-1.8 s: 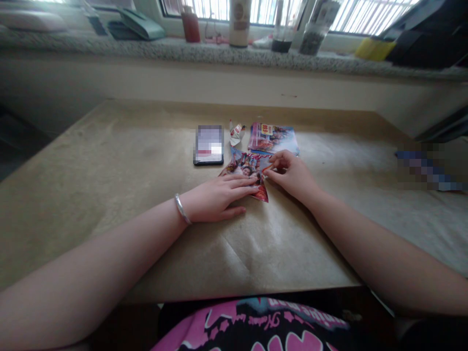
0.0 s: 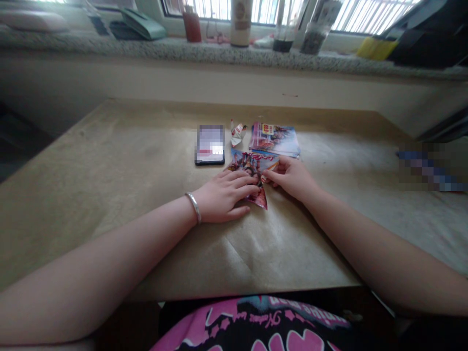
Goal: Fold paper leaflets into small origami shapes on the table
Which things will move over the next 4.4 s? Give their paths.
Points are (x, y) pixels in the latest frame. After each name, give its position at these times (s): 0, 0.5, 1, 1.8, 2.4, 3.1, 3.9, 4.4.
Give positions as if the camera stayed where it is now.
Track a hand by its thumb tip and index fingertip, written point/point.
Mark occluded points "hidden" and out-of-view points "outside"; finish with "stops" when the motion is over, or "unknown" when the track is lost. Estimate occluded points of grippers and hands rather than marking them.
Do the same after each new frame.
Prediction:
colourful partly folded paper leaflet: (251, 173) (250, 172) (251, 173) (246, 180) (243, 176) (244, 173) (247, 171) (245, 164)
left hand: (249, 209)/(258, 190) (248, 206)/(257, 188) (245, 206)/(253, 189) (249, 198)/(252, 150) (246, 186)/(249, 144) (250, 183)/(257, 153) (249, 174)/(255, 165) (249, 172)/(247, 174)
right hand: (261, 173)/(266, 172) (262, 178)/(265, 173) (261, 180)/(265, 175) (261, 183)/(257, 181) (260, 188)/(261, 182) (259, 180)/(261, 183) (256, 183)/(257, 180) (260, 178)/(261, 175)

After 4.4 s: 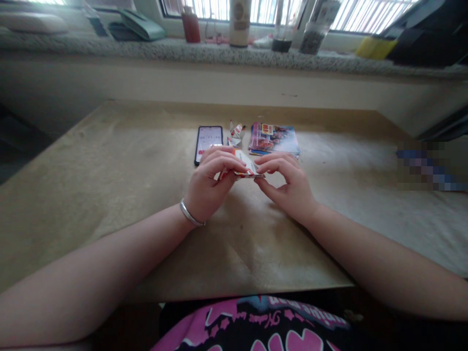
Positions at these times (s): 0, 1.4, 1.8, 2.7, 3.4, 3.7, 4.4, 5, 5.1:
colourful partly folded paper leaflet: (244, 165) (247, 156) (246, 152) (257, 171) (258, 175) (258, 180) stops
left hand: (247, 173)/(245, 175) (247, 176)/(239, 174) (240, 145)/(233, 147) (249, 159)/(243, 159) (245, 164)/(245, 162) (247, 166)/(245, 167) (251, 167)/(249, 169) (251, 167)/(245, 173) (251, 168)/(245, 175)
right hand: (258, 178)/(260, 176) (258, 175)/(259, 171) (260, 144)/(259, 146) (267, 156)/(265, 153) (265, 158)/(265, 160) (262, 163)/(263, 163) (257, 163)/(258, 166) (258, 167)/(258, 170) (260, 168)/(258, 170)

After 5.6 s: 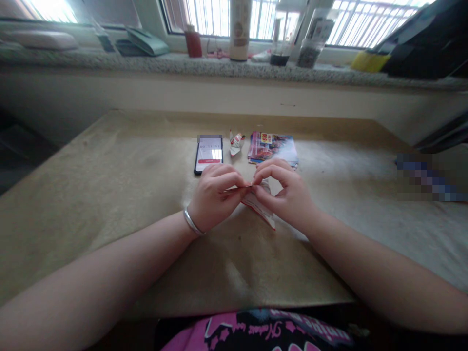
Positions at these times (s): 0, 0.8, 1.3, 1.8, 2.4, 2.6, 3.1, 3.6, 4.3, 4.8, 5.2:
colourful partly folded paper leaflet: (255, 202) (253, 202) (251, 196) (252, 196) (252, 190) (252, 190) (257, 173) (253, 166) (248, 177) (247, 187) (248, 189)
left hand: (248, 187)/(245, 192) (247, 186)/(242, 193) (244, 184)/(239, 191) (243, 184)/(239, 191) (243, 186)/(237, 187) (247, 187)/(238, 190) (235, 175)/(236, 172) (231, 170)/(231, 166) (236, 182)/(241, 182) (233, 186)/(226, 186) (233, 192)/(231, 190)
right hand: (256, 188)/(256, 189) (262, 188)/(262, 189) (263, 185)/(264, 188) (264, 181)/(265, 184) (265, 181)/(264, 184) (265, 182)/(262, 184) (275, 175)/(273, 178) (268, 186)/(264, 188) (263, 188)/(262, 190) (265, 204)/(265, 207) (266, 204)/(266, 206)

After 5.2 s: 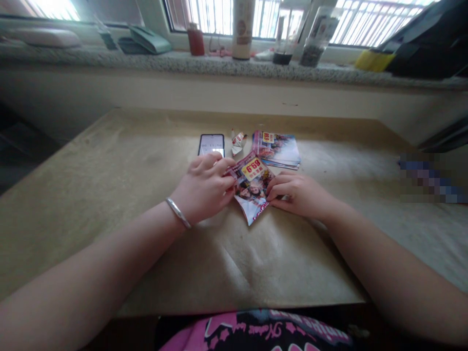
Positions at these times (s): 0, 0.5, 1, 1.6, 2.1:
left hand: (236, 189)/(233, 187) (244, 206)/(255, 196) (248, 211)/(258, 203) (249, 213)/(260, 194) (250, 211)/(259, 199)
right hand: (269, 202)/(270, 204) (272, 202)/(272, 203) (269, 198)/(269, 199) (268, 195)/(269, 196) (269, 186)/(268, 189)

